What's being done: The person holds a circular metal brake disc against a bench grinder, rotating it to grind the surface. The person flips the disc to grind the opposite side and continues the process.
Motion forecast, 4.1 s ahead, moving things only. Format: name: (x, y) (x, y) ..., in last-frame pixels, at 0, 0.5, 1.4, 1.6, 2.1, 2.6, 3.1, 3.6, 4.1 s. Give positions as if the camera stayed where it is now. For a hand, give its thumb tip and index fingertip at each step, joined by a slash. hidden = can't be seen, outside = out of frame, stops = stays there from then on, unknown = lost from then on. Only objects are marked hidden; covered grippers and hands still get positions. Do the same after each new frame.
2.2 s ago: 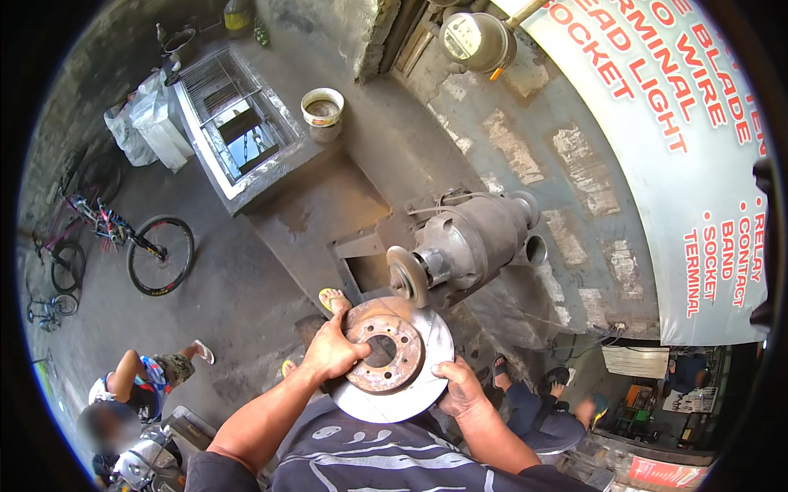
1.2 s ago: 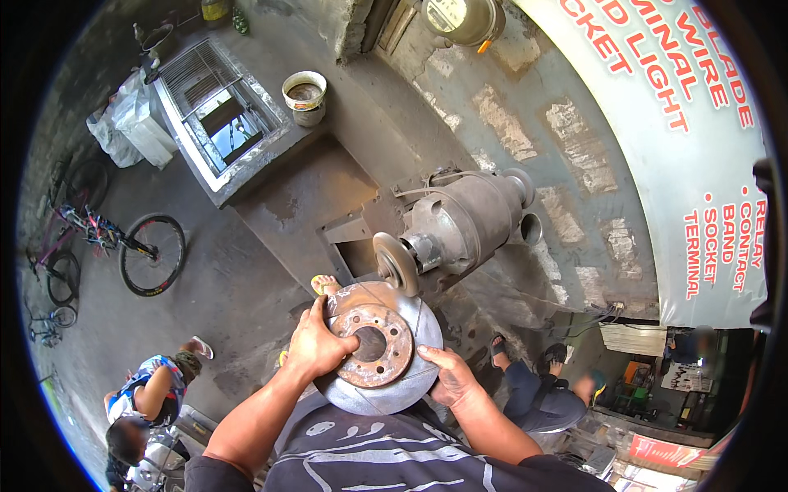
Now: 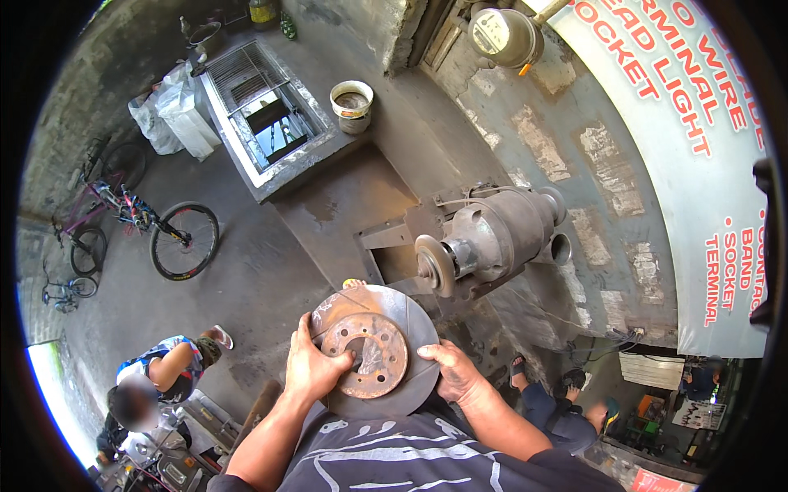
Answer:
rusty metal brake disc: (372, 352) (372, 352) (374, 352) (376, 351) (413, 347) (419, 334) (421, 341) stops
left hand: (350, 355)/(302, 315) (350, 353)/(305, 317) (350, 350)/(305, 314) (351, 347)/(309, 311) (390, 337)/(372, 302) (400, 324)/(392, 302) (399, 332)/(393, 302) (404, 328)/(402, 300) (402, 334)/(396, 299)
right hand: (423, 351)/(405, 341) (425, 352)/(402, 341) (439, 320)/(406, 321) (431, 333)/(407, 331) (449, 356)/(442, 331) (452, 329)/(444, 313) (450, 350)/(446, 329) (449, 349)/(448, 325) (456, 360)/(456, 337)

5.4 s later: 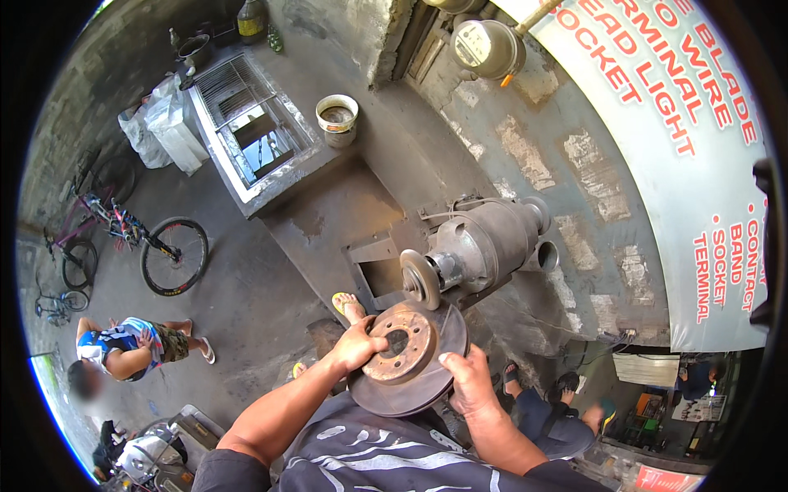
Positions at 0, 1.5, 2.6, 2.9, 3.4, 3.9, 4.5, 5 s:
left hand: (384, 345)/(373, 318) (384, 341)/(388, 303) (384, 343)/(382, 311) (378, 346)/(375, 316) (374, 345)/(367, 302) (376, 344)/(377, 301) (389, 334)/(377, 319) (382, 339)/(378, 334)
right hand: (444, 356)/(436, 337) (431, 356)/(422, 339) (441, 348)/(428, 337) (435, 349)/(422, 342) (442, 367)/(424, 348) (441, 344)/(422, 340) (435, 348)/(427, 338) (432, 337)/(422, 333)

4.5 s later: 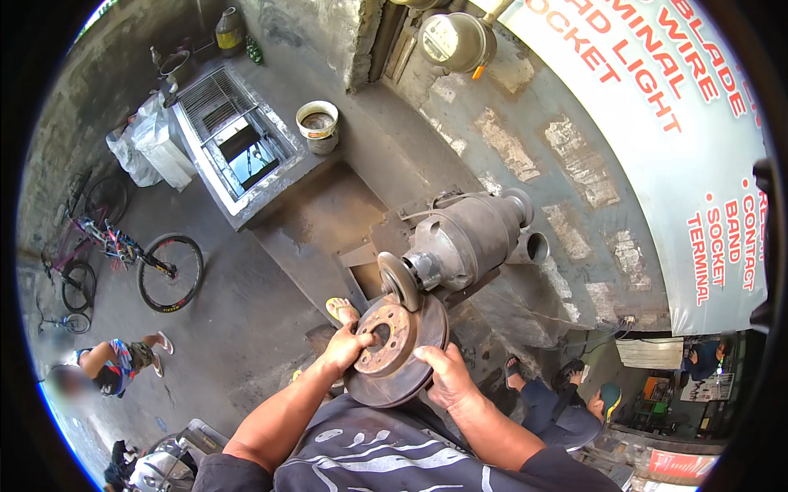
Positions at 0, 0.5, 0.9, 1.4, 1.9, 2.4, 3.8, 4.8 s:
left hand: (376, 339)/(365, 324) (370, 344)/(367, 339) (371, 345)/(358, 332) (365, 350)/(355, 335) (364, 351)/(351, 339) (374, 343)/(361, 314) (370, 348)/(364, 315) (368, 347)/(360, 321)
right hand: (419, 351)/(410, 341) (415, 340)/(405, 336) (423, 352)/(411, 341) (414, 360)/(404, 350) (412, 357)/(402, 348) (419, 374)/(411, 360) (418, 365)/(407, 346) (423, 356)/(409, 343)

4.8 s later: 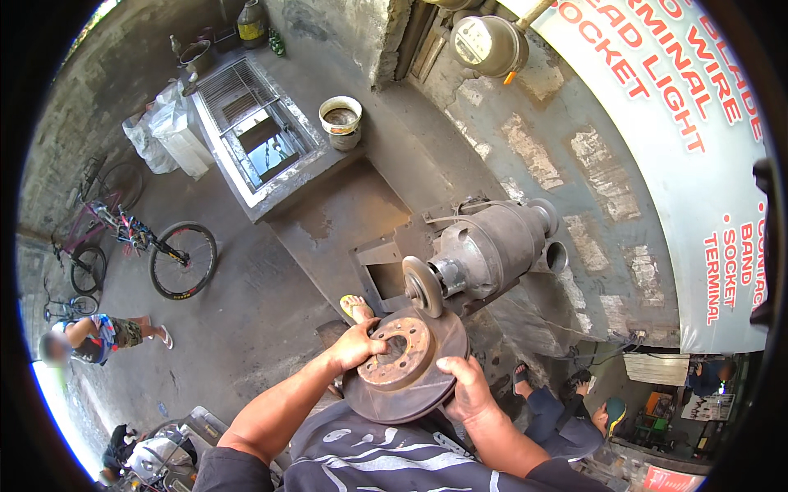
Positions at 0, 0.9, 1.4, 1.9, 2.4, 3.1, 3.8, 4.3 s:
rusty metal brake disc: (404, 363) (399, 367) (395, 366) (411, 366) (395, 353) (388, 359) (301, 453) (345, 418)
left hand: (385, 349)/(378, 323) (381, 357)/(370, 330) (378, 353)/(366, 333) (391, 354)/(381, 316) (379, 344)/(374, 329) (366, 350)/(361, 328) (292, 427)/(331, 373) (341, 369)/(364, 354)
right hand: (443, 363)/(430, 349) (441, 369)/(427, 359) (438, 354)/(422, 345) (451, 381)/(437, 361) (437, 339)/(420, 331) (425, 360)/(408, 346) (362, 463)/(299, 438) (405, 449)/(346, 415)

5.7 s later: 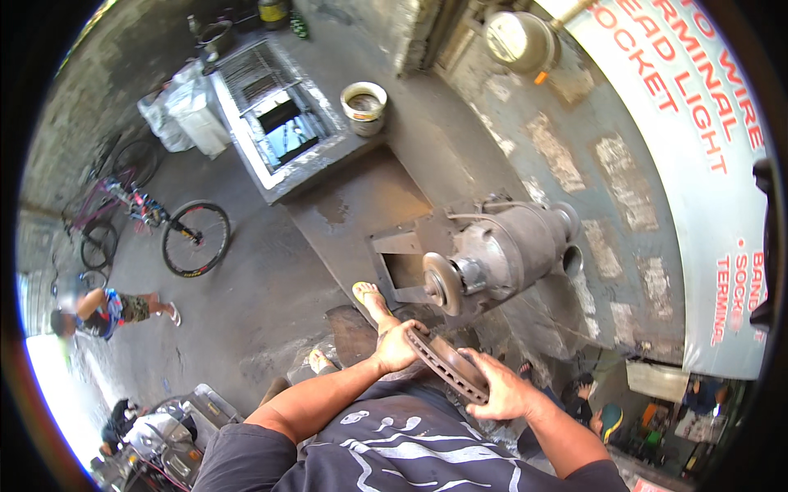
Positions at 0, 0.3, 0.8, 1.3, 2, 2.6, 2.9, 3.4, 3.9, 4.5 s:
rusty metal brake disc: (448, 365) (437, 371) (484, 390) hidden hidden hidden hidden (546, 357) (482, 370) (468, 356)
left hand: (424, 349)/(422, 331) (332, 346)/(314, 321) (322, 465)/(307, 461) (363, 474)/(346, 478) (393, 469)/(377, 476) (396, 467)/(369, 478) (398, 438)/(374, 444) (419, 365)/(401, 346) (465, 354)/(449, 331) (443, 338)/(431, 323)
right hand: (471, 405)/(464, 348) (457, 408)/(448, 354) (479, 403)/(484, 366) (499, 374)/(497, 345) (474, 304)/(475, 266) (514, 322)/(515, 289) (532, 342)/(535, 314) (550, 370)/(548, 337) (533, 406)/(514, 355) (496, 365)/(480, 354)

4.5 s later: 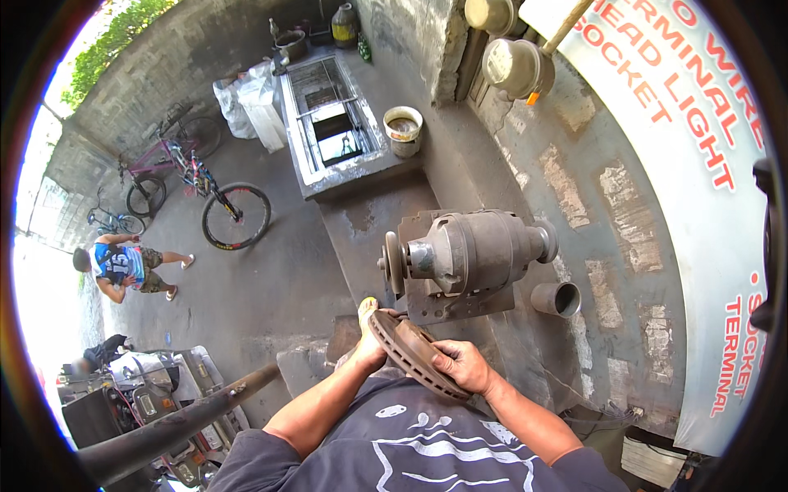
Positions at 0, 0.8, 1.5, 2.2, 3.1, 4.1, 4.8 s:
rusty metal brake disc: (417, 353) (421, 329) stops
left hand: (404, 333)/(397, 316) (412, 309)/(416, 308) (417, 314)/(422, 315) (414, 317)/(418, 324) (421, 318)/(422, 325) (408, 313)/(409, 313) (408, 309)/(405, 301)
right hand: (431, 359)/(425, 351) (420, 310)/(422, 324) (418, 307)/(428, 320) (415, 307)/(421, 325) (412, 300)/(426, 324) (414, 305)/(423, 332) (419, 315)/(427, 327)

